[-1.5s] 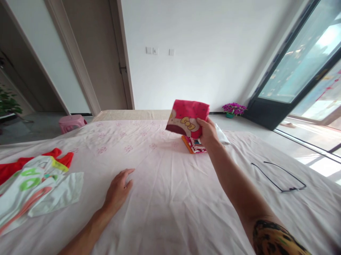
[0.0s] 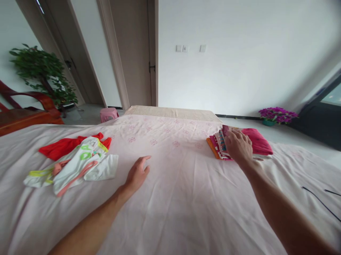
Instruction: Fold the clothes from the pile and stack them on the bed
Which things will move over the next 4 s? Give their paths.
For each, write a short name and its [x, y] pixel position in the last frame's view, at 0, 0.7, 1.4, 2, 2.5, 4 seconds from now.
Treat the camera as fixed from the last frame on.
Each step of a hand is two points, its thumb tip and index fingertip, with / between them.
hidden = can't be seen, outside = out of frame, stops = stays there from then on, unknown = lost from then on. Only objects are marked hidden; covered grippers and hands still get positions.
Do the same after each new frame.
white printed top with orange trim: [79, 166] [124, 167] [155, 167] [145, 146] [156, 153] [149, 152]
right hand: [225, 138]/[224, 131] [199, 163]/[193, 161] [187, 161]/[183, 159] [180, 137]/[179, 137] [189, 143]/[185, 139] [210, 116]/[207, 116]

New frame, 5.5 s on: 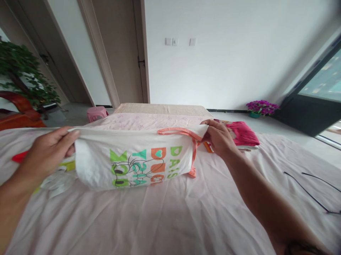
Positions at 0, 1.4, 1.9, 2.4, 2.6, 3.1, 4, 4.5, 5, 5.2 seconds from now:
white printed top with orange trim: [140, 157] [155, 160] [156, 160] [156, 159] [157, 159] [156, 160] [154, 161] [154, 161] [152, 160] [152, 159]
right hand: [204, 131]/[202, 127] [200, 158]/[193, 159] [168, 148]/[170, 140] [163, 158]/[165, 146] [166, 166]/[166, 154] [203, 165]/[199, 157] [200, 160]/[203, 163] [198, 158]/[198, 155] [189, 162]/[187, 159] [191, 177]/[191, 171]

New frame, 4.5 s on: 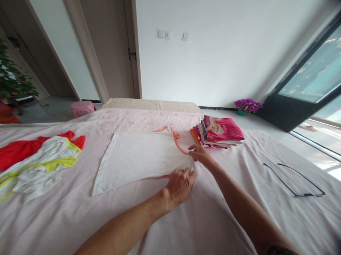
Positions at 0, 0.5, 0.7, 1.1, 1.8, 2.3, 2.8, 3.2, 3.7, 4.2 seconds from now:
white printed top with orange trim: [145, 157] [142, 156] [142, 156] [140, 156] [138, 159] [140, 154] [141, 153] [141, 151] [143, 161] [144, 162]
left hand: [189, 178]/[193, 177] [154, 184]/[158, 185] [128, 189]/[130, 188] [96, 197]/[104, 188] [86, 192]/[93, 190] [102, 153]/[102, 157] [107, 160]/[108, 156] [101, 169]/[111, 168] [130, 172]/[132, 160] [112, 154]/[113, 146]
right hand: [189, 153]/[189, 151] [180, 157]/[178, 155] [182, 172]/[181, 165] [177, 175]/[171, 171] [182, 173]/[182, 178] [173, 146]/[176, 153] [175, 152]/[173, 151] [179, 160]/[172, 162] [161, 167]/[158, 155] [174, 141]/[171, 139]

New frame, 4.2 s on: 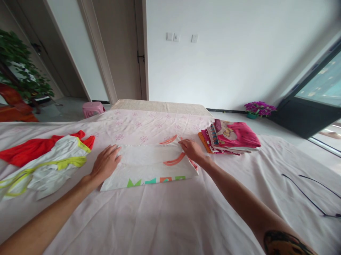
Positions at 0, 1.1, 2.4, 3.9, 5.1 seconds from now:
white printed top with orange trim: [151, 165] [150, 165] [153, 168] [150, 169] [168, 168]
left hand: [120, 155]/[120, 147] [119, 146]/[120, 145] [130, 157]/[138, 155] [117, 165]/[113, 167] [161, 157]/[163, 154]
right hand: [182, 145]/[178, 142] [179, 143]/[177, 142] [182, 151]/[174, 149] [164, 172]/[161, 158] [176, 160]/[171, 151]

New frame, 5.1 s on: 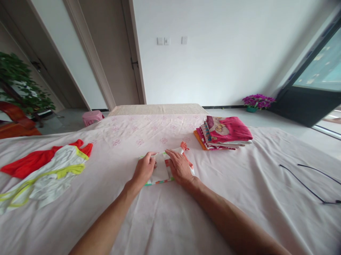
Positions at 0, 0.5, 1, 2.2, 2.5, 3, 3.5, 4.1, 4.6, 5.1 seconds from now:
white printed top with orange trim: [163, 168] [159, 167] [158, 167] [175, 168] [172, 170] [171, 168] [170, 168] [189, 135] [229, 126] [237, 109]
left hand: [155, 158]/[158, 155] [145, 166]/[141, 155] [142, 164]/[144, 160] [168, 160]/[171, 152] [171, 165]/[168, 155] [144, 172]/[144, 161] stops
right hand: [170, 160]/[165, 152] [162, 171]/[162, 158] [163, 169]/[162, 167] [178, 151]/[176, 147] [172, 159]/[167, 153] [175, 154]/[180, 151] [171, 153]/[175, 154] [194, 123]/[193, 126] [234, 115]/[236, 116] [244, 109]/[246, 107]

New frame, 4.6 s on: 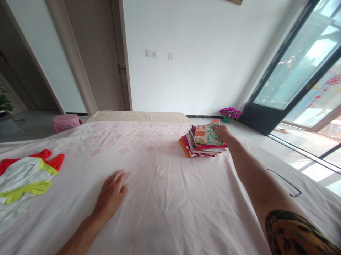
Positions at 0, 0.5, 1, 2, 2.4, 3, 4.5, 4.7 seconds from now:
white printed top with orange trim: [208, 135] [214, 121] [211, 133] [202, 134] [198, 134] [206, 136] stops
white top with yellow-green trim: [20, 188] [20, 188] [20, 188] [20, 188] [20, 188] [20, 188] [94, 202] [90, 209]
left hand: [125, 183]/[128, 174] [125, 183]/[128, 174] [125, 183]/[128, 174] [124, 184]/[128, 174] [123, 184]/[129, 173] [94, 173]/[100, 164] [98, 163]/[102, 162] [111, 176]/[115, 175]
right hand: [212, 126]/[214, 126] [219, 121]/[221, 120] [216, 135]/[219, 132] [199, 132]/[198, 130] [197, 131]/[198, 131] [159, 168]/[156, 161] [142, 168]/[137, 168] [128, 180]/[128, 168]

